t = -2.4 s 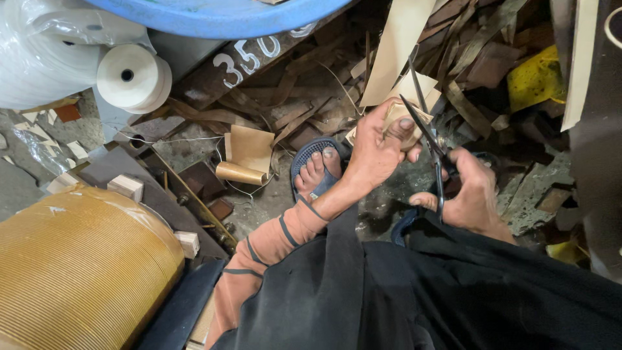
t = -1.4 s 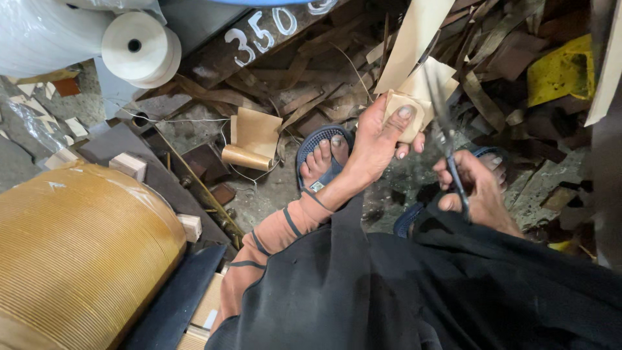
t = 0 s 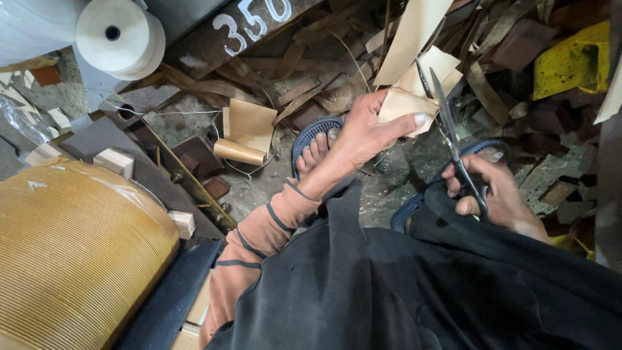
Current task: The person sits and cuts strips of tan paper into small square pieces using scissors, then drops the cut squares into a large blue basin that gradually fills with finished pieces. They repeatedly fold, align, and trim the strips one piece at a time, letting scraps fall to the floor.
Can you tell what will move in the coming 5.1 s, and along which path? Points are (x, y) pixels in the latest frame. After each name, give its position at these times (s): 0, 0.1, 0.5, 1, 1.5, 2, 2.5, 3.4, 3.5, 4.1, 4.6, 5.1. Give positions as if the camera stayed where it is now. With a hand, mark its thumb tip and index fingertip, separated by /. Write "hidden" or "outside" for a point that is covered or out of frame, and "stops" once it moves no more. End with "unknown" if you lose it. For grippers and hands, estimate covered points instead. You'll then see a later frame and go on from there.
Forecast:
large black-handled scissors: (451, 142) (447, 143) (442, 142) (440, 150) (442, 157) (441, 154) (439, 162) (483, 142) (472, 135) (455, 125) (448, 132) (452, 134)
folded tan paper piece: (408, 110) (406, 108) (408, 110) (408, 121) (405, 130) (405, 113) (408, 135) (415, 148) (417, 150) (417, 105) (432, 94) (438, 98)
left hand: (418, 119)/(420, 106) (417, 119)/(420, 109) (421, 119)/(425, 111) (421, 132)/(424, 128) (423, 136)/(424, 132) (419, 120)/(418, 113) (424, 138)/(423, 136) (426, 157)/(424, 145) (421, 166)/(419, 146) (421, 97)/(421, 96) (441, 85)/(432, 75) (446, 90)/(434, 84)
right hand: (455, 209)/(447, 175) (454, 213)/(442, 173) (441, 212)/(434, 170) (437, 209)/(442, 188) (442, 216)/(447, 191) (441, 207)/(445, 194) (436, 218)/(438, 193) (441, 201)/(449, 178) (436, 188)/(449, 170) (429, 192)/(431, 160) (449, 195)/(432, 158) (438, 187)/(441, 171)

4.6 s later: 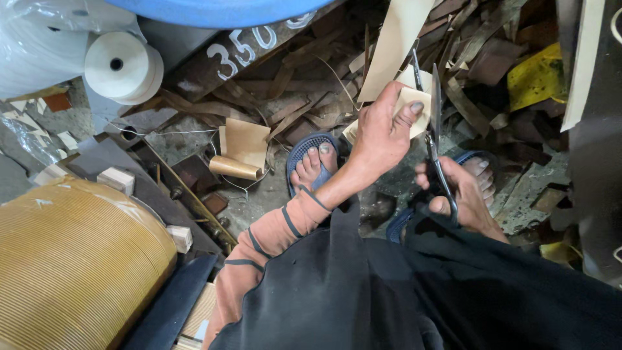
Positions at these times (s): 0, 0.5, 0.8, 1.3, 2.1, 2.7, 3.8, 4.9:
large black-handled scissors: (431, 144) (438, 146) (438, 142) (435, 152) (456, 95) (449, 133) (433, 150) (428, 153)
folded tan paper piece: (412, 109) (419, 113) (415, 114) (417, 125) (413, 155) (409, 122) (417, 129) (412, 138)
left hand: (420, 101)/(412, 92) (426, 105)/(415, 100) (422, 105)/(419, 108) (423, 116)/(421, 111) (402, 139)/(422, 141) (410, 109)/(412, 108) (417, 120)/(420, 115) (417, 129)/(417, 126)
right hand: (434, 204)/(420, 170) (428, 197)/(430, 182) (428, 198)/(433, 182) (423, 205)/(429, 184) (423, 153)/(436, 140) (426, 194)/(432, 166) (424, 205)/(430, 182) (416, 214)/(420, 181)

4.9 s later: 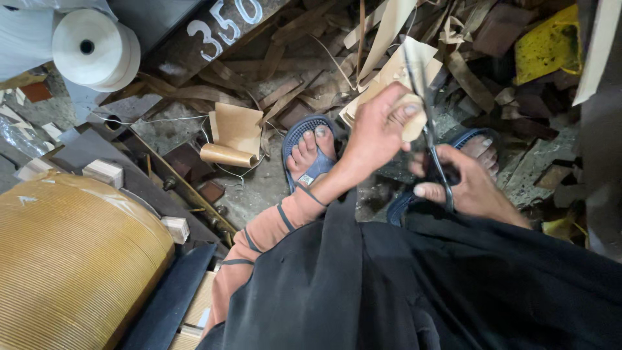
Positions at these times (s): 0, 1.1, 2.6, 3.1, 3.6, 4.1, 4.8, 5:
large black-handled scissors: (429, 131) (434, 146) (451, 59) (474, 63) (489, 52) (491, 45) (514, 67) (508, 82)
left hand: (417, 106)/(417, 103) (411, 105)/(414, 109) (382, 114)/(408, 100) (380, 102)/(395, 74) (386, 104)/(406, 92) (400, 115)/(397, 77) (392, 119)/(399, 101) (390, 130)/(395, 105)
right hand: (416, 195)/(420, 160) (426, 206)/(439, 183) (418, 129)/(433, 111) (422, 125)/(445, 102) (437, 102)/(459, 89) (434, 100)/(458, 90) (436, 122)/(450, 107) (433, 134)/(444, 125)

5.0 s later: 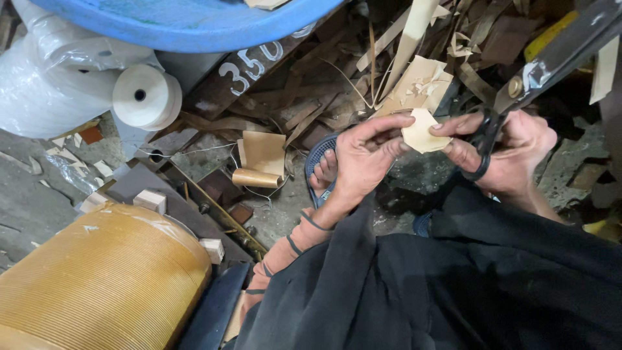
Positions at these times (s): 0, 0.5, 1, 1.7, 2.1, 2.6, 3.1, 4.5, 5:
large black-handled scissors: (518, 87) (479, 71) (481, 63) (480, 69) (478, 72) (467, 73) (453, 72) (478, 65) (469, 156)
folded tan paper piece: (424, 131) (411, 114) (424, 113) (415, 115) (412, 116) (402, 125) (395, 126) (412, 106) (416, 84)
left hand: (406, 142)/(409, 118) (401, 140)/(396, 139) (401, 140)/(392, 145) (393, 134)/(375, 124) (392, 139)/(376, 123) (389, 143)/(372, 127) (385, 148)/(368, 126) (402, 117)/(397, 100) (405, 96)/(398, 79)
right hand: (449, 142)/(459, 133) (429, 134)/(449, 124) (431, 139)/(447, 124) (424, 145)/(444, 130) (422, 147)/(444, 128) (413, 156)/(435, 131) (405, 159)/(430, 135) (434, 120)/(452, 109) (496, 219)/(475, 192)

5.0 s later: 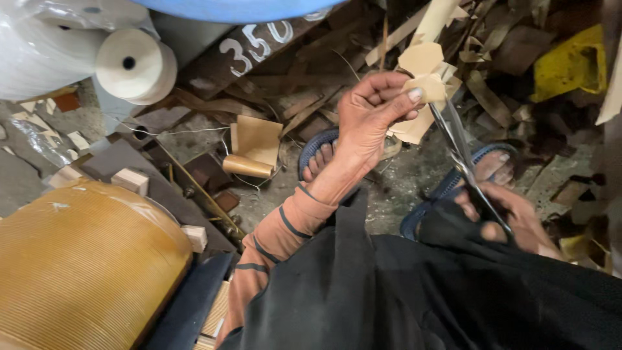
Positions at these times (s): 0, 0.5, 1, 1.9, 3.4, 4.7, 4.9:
large black-handled scissors: (465, 165) (446, 160) (446, 169) (452, 172) (453, 167) (437, 164) (439, 167)
folded tan paper piece: (425, 87) (421, 103) (424, 113) (419, 109) (430, 119) (414, 119) (411, 120)
left hand: (412, 98)/(406, 80) (417, 120)/(408, 108) (420, 130)/(409, 146) (412, 127)/(407, 146) (416, 148)/(425, 146) (407, 137)/(406, 150) (411, 144)/(402, 151)
right hand: (486, 231)/(465, 201) (456, 221)/(449, 196) (443, 228)/(441, 193) (461, 223)/(458, 205) (452, 226)/(465, 194) (446, 227)/(446, 202) (455, 224)/(453, 205)

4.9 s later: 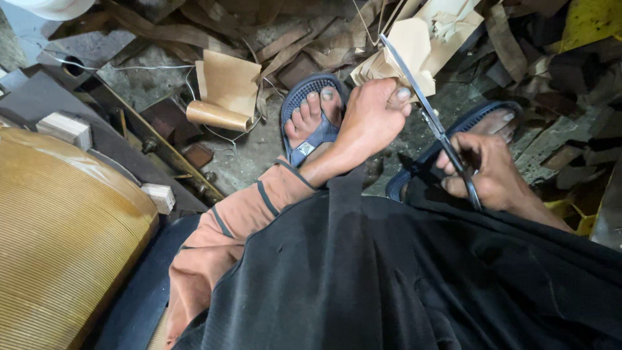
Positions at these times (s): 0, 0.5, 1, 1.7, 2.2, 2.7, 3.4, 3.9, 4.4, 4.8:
large black-handled scissors: (434, 123) (441, 116) (425, 96) (416, 92) (411, 77) (414, 78) (413, 73) (408, 82) (401, 94) (392, 97)
folded tan paper piece: (411, 66) (386, 37) (386, 32) (379, 33) (374, 29) (375, 27) (366, 37) (358, 45) (355, 43) (354, 58)
left hand: (408, 95)/(397, 102) (380, 56)/(394, 71) (383, 55)/(393, 73) (381, 57)/(387, 55) (397, 44)/(393, 47) (398, 40)/(396, 41) (388, 41)/(393, 52) (384, 43)/(390, 54) (380, 37)/(387, 56) (376, 58)/(380, 72)
right hand: (443, 185)/(444, 166) (424, 178)/(443, 127) (407, 158)/(439, 118) (412, 150)/(433, 129) (389, 155)/(428, 108) (415, 136)/(435, 118) (387, 148)/(438, 105) (413, 146)/(428, 127) (404, 151)/(418, 138) (385, 158)/(410, 137)

